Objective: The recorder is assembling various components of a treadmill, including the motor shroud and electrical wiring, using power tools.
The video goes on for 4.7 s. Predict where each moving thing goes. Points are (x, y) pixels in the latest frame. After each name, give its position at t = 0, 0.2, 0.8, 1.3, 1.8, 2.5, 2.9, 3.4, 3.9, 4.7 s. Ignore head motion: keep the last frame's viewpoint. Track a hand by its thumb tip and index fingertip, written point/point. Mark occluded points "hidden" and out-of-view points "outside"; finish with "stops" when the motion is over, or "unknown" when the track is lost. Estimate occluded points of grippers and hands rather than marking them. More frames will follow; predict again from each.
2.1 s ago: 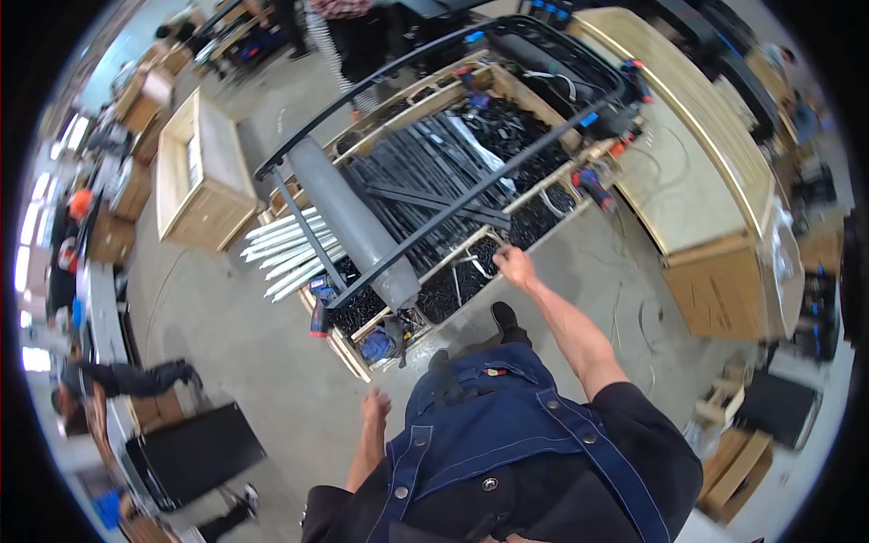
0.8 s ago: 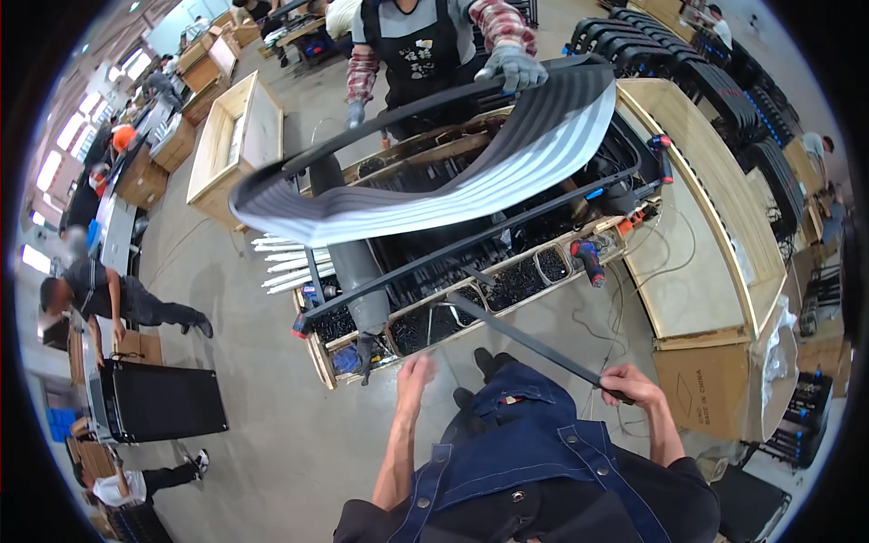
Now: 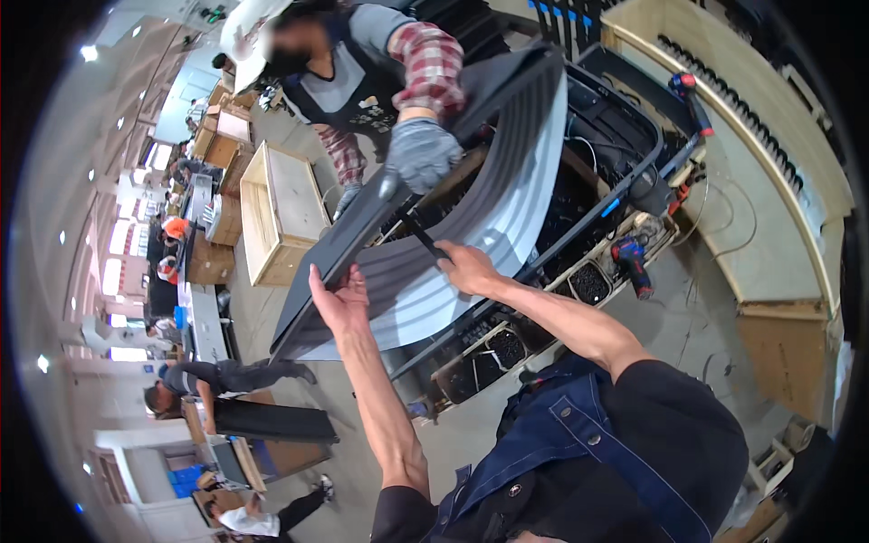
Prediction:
black metal bar: (426, 240) (421, 229) (472, 287) (477, 298) (493, 307) (514, 320) stops
treadmill deck with running belt: (428, 204) (423, 204) (457, 209) (455, 212) (450, 211) (455, 234) (454, 231) (455, 230) (476, 224) (465, 233)
left hand: (311, 268)/(333, 257) (318, 254)/(335, 246) (399, 291)/(413, 287) (409, 297)/(425, 292) (418, 304)/(430, 299) (402, 354)/(418, 350) (418, 362)/(436, 360) (409, 373)/(417, 356) (400, 377)/(409, 358) (546, 353)/(548, 363)
right hand: (443, 262)/(440, 245) (447, 263)/(444, 246) (453, 272)/(452, 265) (455, 277)/(454, 280) (558, 197)/(550, 185) (623, 164)/(629, 172) (624, 189)/(634, 186) (639, 194)/(650, 185) (628, 199)/(638, 184) (704, 192)/(711, 185)

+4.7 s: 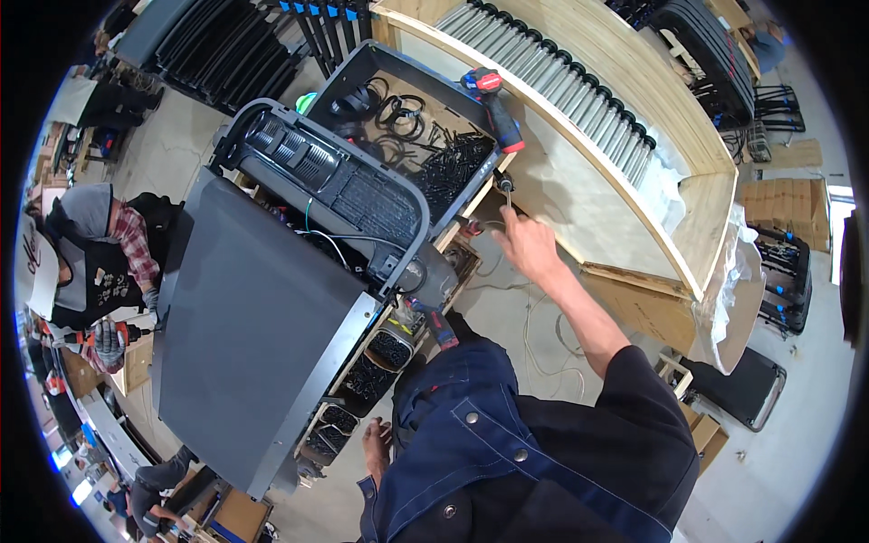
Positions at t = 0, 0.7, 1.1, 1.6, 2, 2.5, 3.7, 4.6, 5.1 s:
black pneumatic screwdriver: (504, 182) (552, 147) (540, 180) (619, 218) (472, 362) (348, 446) (277, 464) (252, 477) (253, 481)
left hand: (373, 420)/(381, 419) (388, 419)/(396, 417) (366, 429)/(373, 430) (328, 430)/(326, 431) (331, 421)/(327, 419) (329, 437)/(326, 438) (298, 445)/(302, 434) (274, 464)/(281, 448) (333, 430)/(327, 431)
right hand: (500, 232)/(511, 218) (538, 152)/(542, 145) (533, 175)/(533, 169) (646, 212)/(589, 191) (454, 387)/(416, 358) (322, 476)/(286, 420) (266, 464)/(245, 436) (267, 467)/(245, 467) (334, 438)/(333, 431)

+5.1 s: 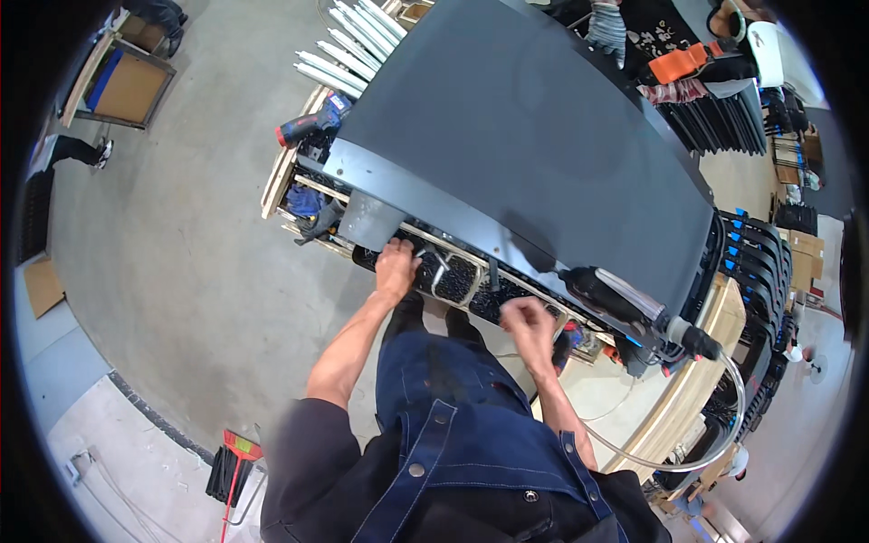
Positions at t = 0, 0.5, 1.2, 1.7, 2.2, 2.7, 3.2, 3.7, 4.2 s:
small silver wrench: (436, 258) (406, 312) (477, 368) (544, 385) (541, 399) (488, 338) (507, 307) (499, 297) (504, 304)
left hand: (416, 259)/(410, 249) (412, 292)/(413, 274) (498, 327)/(496, 326) (570, 355)/(558, 343) (574, 362)/(567, 355) (513, 291)/(509, 299) (547, 259)/(541, 262) (526, 259)/(529, 256) (531, 269)/(530, 254)
right hand: (506, 310)/(507, 304) (450, 287)/(454, 283) (524, 321)/(513, 312) (589, 353)/(576, 346) (586, 357)/(574, 349) (597, 311)/(637, 254) (588, 299)/(614, 239) (591, 296)/(614, 267) (588, 293)/(609, 272)

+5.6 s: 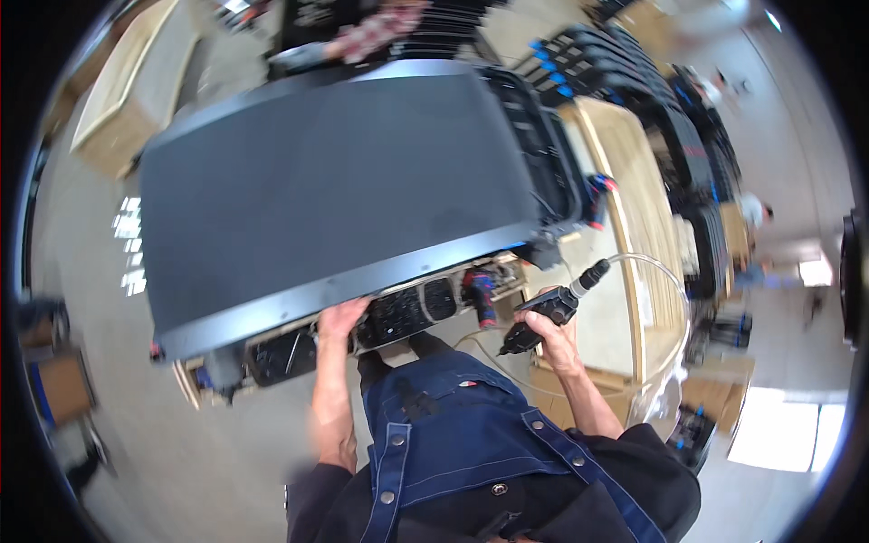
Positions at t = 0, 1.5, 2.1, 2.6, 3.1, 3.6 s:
black pneumatic screwdriver: (546, 314) (571, 246) stops
orange pneumatic screwdriver: hidden (529, 269) (555, 272) (596, 298) (619, 319) (590, 289)
handful of black screws: hidden hidden hidden (396, 321) (418, 321) (479, 324)
left hand: (326, 281)/(347, 270) (382, 317)/(367, 307) (395, 315)/(381, 307) (390, 317)/(395, 309) (416, 314)/(420, 305) (473, 316)/(481, 316)
right hand: (534, 313)/(541, 298) (526, 289)/(533, 284) (544, 270)/(540, 268) (604, 297)/(598, 294) (643, 310)/(627, 285) (590, 279)/(590, 258)

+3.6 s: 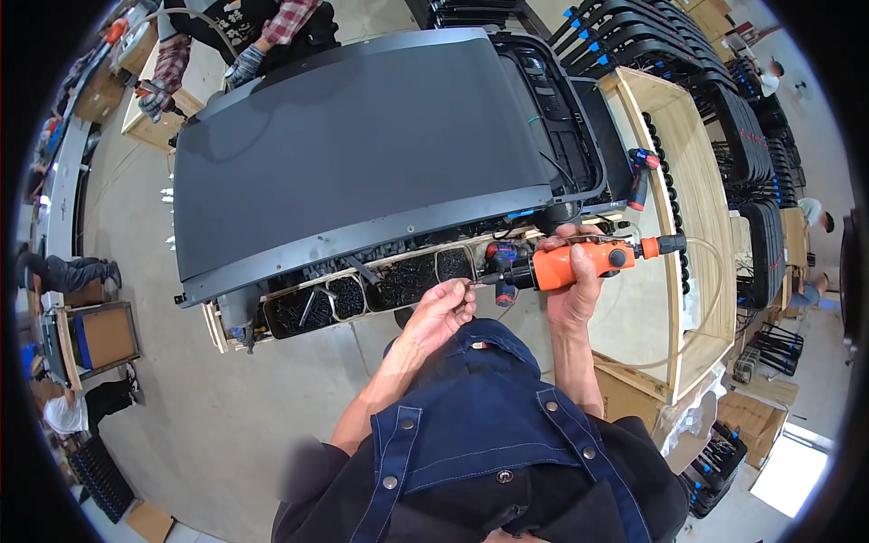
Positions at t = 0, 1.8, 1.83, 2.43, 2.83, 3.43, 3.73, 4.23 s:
orange pneumatic screwdriver: (577, 263) (596, 167) (596, 167) (595, 165) (614, 208) (527, 208) (450, 208) (432, 198)
handful of black screws: (464, 295) (521, 281) (522, 281) (507, 263) (498, 258) (435, 237) (425, 260) (408, 296)
left hand: (458, 286)/(468, 287) (526, 251)/(541, 265) (527, 251)/(540, 266) (508, 249)/(518, 251) (487, 242)/(499, 238) (423, 229)/(441, 226) (413, 233)/(427, 244) (404, 280)/(422, 275)
right hand: (576, 251)/(583, 228) (557, 179)/(566, 152) (558, 178)/(568, 151) (562, 174)/(568, 146) (605, 204)/(606, 171) (494, 212)/(512, 174) (418, 217)/(434, 180) (399, 212)/(408, 175)

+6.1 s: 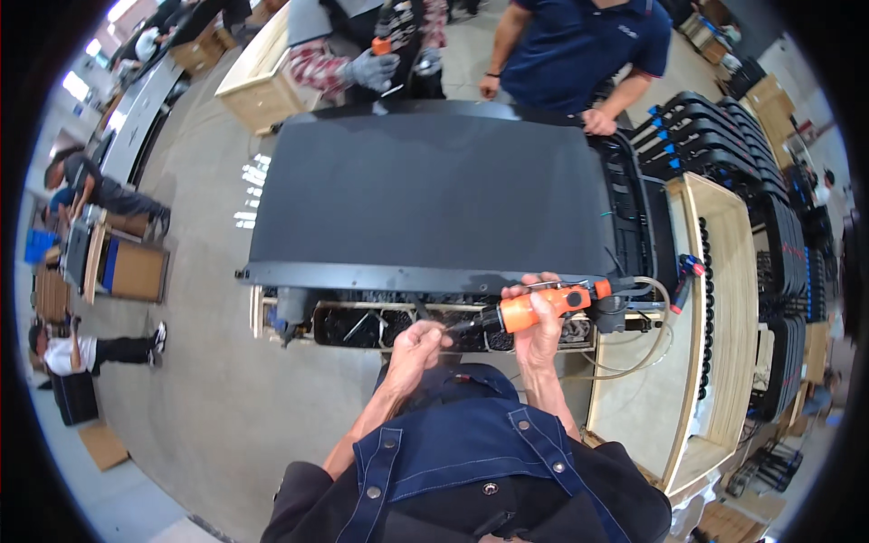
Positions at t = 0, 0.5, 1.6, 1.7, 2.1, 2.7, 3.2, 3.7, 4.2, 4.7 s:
orange pneumatic screwdriver: (540, 308) (411, 279) (351, 265) (347, 263) (340, 258) (370, 289) (328, 270) (236, 254) (224, 260) (223, 255)
handful of black screws: (440, 337) (380, 294) hidden hidden hidden (328, 331) (304, 299) hidden hidden hidden
left hand: (437, 331)/(442, 327) (369, 284)/(382, 289) (340, 319)/(354, 323) (335, 317)/(348, 322) (326, 308)/(333, 314) (316, 319)/(328, 315) (292, 291)/(306, 290) (270, 278)/(271, 290) (279, 299)/(285, 312) (279, 305)/(284, 322)
right hand: (535, 297)/(544, 273) (388, 275)/(412, 243) (330, 269)/(338, 243) (328, 268)/(335, 241) (320, 270)/(323, 243) (349, 290)/(368, 256) (311, 266)/(331, 237) (227, 266)/(228, 239) (221, 274)/(217, 251) (221, 268)/(216, 238)

